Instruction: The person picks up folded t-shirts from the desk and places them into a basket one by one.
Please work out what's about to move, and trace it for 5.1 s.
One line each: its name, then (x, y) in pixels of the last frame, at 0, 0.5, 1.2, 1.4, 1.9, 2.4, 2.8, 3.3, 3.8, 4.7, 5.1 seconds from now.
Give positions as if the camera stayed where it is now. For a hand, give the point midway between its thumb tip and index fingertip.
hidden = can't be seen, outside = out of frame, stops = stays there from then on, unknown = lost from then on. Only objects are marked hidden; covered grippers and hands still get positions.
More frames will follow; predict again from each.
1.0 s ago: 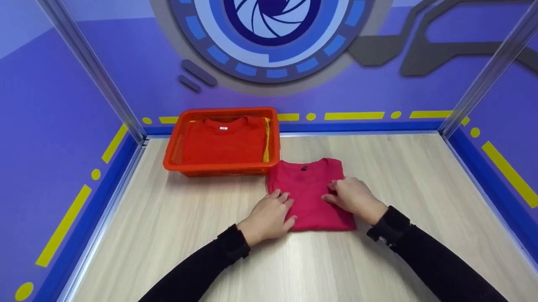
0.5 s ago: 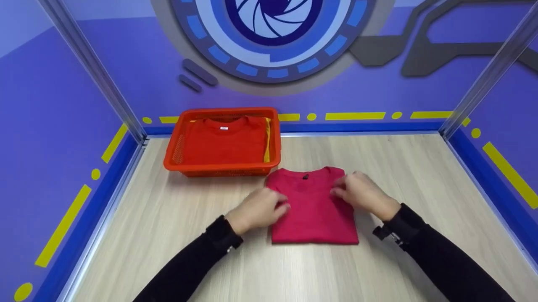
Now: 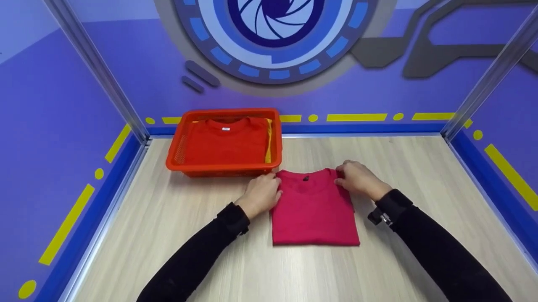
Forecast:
folded pink t-shirt: (313, 207) (313, 209) (313, 209) (314, 208) (306, 183) (276, 154) (238, 150) (219, 141) (221, 144) (224, 140) (225, 138)
left hand: (283, 191) (282, 190) (288, 187) (290, 181) (278, 168) (246, 135) (206, 124) (191, 110) (197, 119) stops
right hand: (338, 180) (337, 182) (340, 179) (343, 177) (345, 159) (321, 136) (281, 130) (260, 117) (258, 121) (257, 123) (258, 119)

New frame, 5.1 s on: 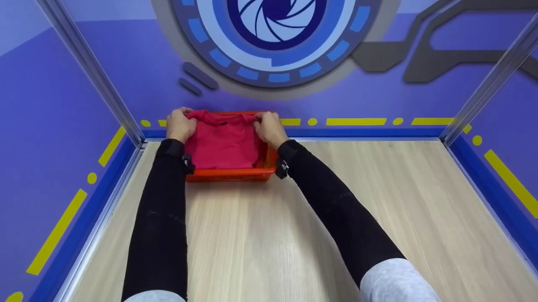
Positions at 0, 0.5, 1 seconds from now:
left hand: (197, 119) (198, 120) (210, 138)
right hand: (256, 122) (256, 125) (247, 143)

